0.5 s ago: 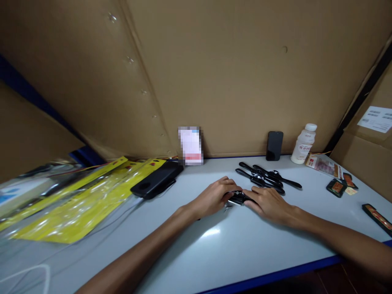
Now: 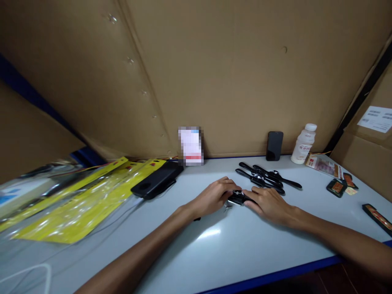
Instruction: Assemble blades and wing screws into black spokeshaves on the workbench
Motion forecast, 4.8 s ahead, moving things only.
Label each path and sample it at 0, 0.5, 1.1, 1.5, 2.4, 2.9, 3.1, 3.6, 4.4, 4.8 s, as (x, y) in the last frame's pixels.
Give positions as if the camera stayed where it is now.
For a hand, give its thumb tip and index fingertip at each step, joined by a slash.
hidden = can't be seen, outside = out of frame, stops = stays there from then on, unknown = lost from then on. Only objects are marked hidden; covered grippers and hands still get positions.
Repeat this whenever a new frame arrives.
left hand: (232, 191)/(244, 193) (232, 192)/(240, 193) (231, 192)/(240, 193) (231, 193)/(241, 191) (226, 198)/(239, 196) (233, 192)/(239, 193) (236, 194)/(241, 197) (234, 185)/(232, 190) (225, 193)/(236, 193) (227, 190)/(234, 190)

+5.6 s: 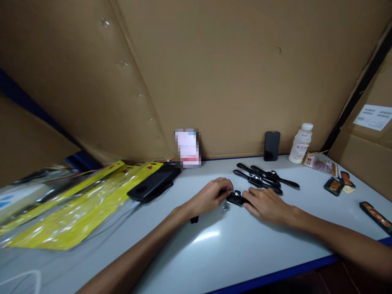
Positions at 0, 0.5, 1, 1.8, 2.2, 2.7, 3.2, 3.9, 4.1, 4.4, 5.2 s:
black spokeshave: (236, 198) (238, 198) (239, 199) (237, 196) (237, 198) (229, 203) (225, 206) (228, 200) (229, 198) (230, 198) (232, 196)
left hand: (229, 191)/(231, 194) (240, 192)/(231, 197) (237, 192)/(232, 198) (225, 198)/(228, 198) (226, 197)/(229, 197) (226, 197)/(224, 199) (223, 196)/(220, 197) (222, 190)/(228, 190) (223, 190)/(228, 190) (223, 190)/(228, 190) (219, 175)/(225, 170)
right hand: (245, 204)/(246, 201) (245, 204)/(247, 200) (245, 204)/(246, 200) (250, 193)/(253, 196) (247, 190)/(250, 192) (238, 191)/(241, 191) (234, 197)/(239, 189) (240, 191)/(237, 190) (240, 189)/(236, 190) (238, 190)/(238, 190) (253, 162)/(258, 161)

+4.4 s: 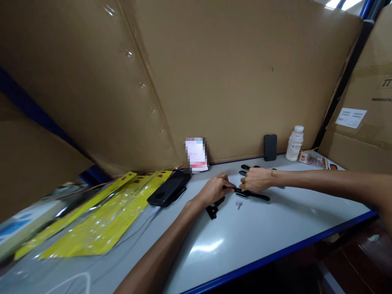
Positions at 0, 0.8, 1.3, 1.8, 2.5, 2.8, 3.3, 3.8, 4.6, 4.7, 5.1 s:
black spokeshave: (243, 193) (261, 182) stops
black spokeshave: (261, 173) (261, 173) (261, 173) (261, 173) (242, 170) (238, 174) (230, 191) (224, 191) stops
black spokeshave: (259, 178) (259, 178) (259, 178) (259, 178) (245, 179) (255, 179) (264, 176) stops
flat steel blade: (217, 199) (217, 199) (217, 199) (217, 199) (217, 199) (217, 199) (217, 199) (223, 206) (219, 183) (221, 180) (216, 180)
left hand: (232, 190)/(236, 189) (228, 176)/(232, 171) (217, 203)/(224, 201) (216, 216)/(222, 206) (215, 212)/(220, 198) (215, 213)/(223, 200) (207, 205)/(214, 204) (220, 212)/(216, 204) (220, 182)/(218, 182) (219, 181)/(216, 180) (213, 186)/(214, 178)
right hand: (245, 187)/(245, 188) (257, 161)/(261, 161) (283, 178)/(283, 178) (275, 181)/(274, 180) (242, 184)/(246, 187) (245, 187)/(247, 187) (246, 192)/(244, 192) (242, 189)/(237, 189) stops

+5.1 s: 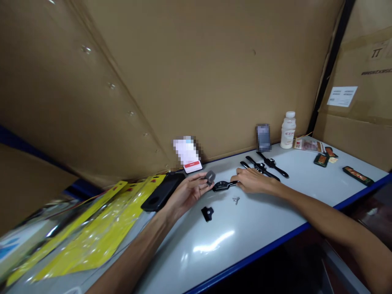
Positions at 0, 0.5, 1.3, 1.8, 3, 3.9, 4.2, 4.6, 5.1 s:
flat steel blade: (210, 176) (214, 181) (216, 188) (217, 189) (217, 189) (218, 191) hidden hidden hidden
black cap plate: (208, 213) (208, 213) (208, 213) (208, 213) (208, 213) (211, 188) (215, 190) stops
left hand: (208, 183)/(208, 174) (213, 182)/(209, 179) (215, 187)/(213, 187) (215, 187)/(214, 189) (212, 186)/(212, 185) (211, 185)/(211, 189) (214, 187)/(214, 191) (214, 185)/(216, 184) (232, 202)/(237, 199)

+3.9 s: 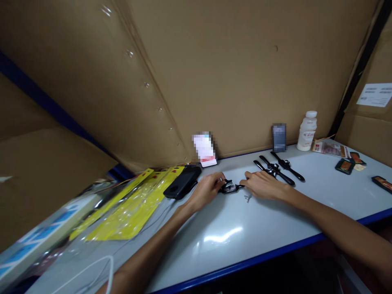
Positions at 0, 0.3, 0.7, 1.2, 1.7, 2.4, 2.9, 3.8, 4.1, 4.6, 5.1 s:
black cap plate: (225, 184) (229, 186) (233, 186) stops
small silver wing screw: (248, 198) (248, 198) (248, 198) hidden hidden (223, 176) (226, 183) hidden hidden hidden (231, 183)
left hand: (224, 181)/(224, 185) (227, 183)/(227, 187) (227, 181)/(229, 181) (244, 200)/(249, 197) (234, 199)/(244, 200) (221, 179)/(220, 183) (225, 185)/(224, 190) (225, 186)/(232, 187) (228, 185)/(234, 182) (229, 186)/(234, 186) (225, 184)/(231, 183)

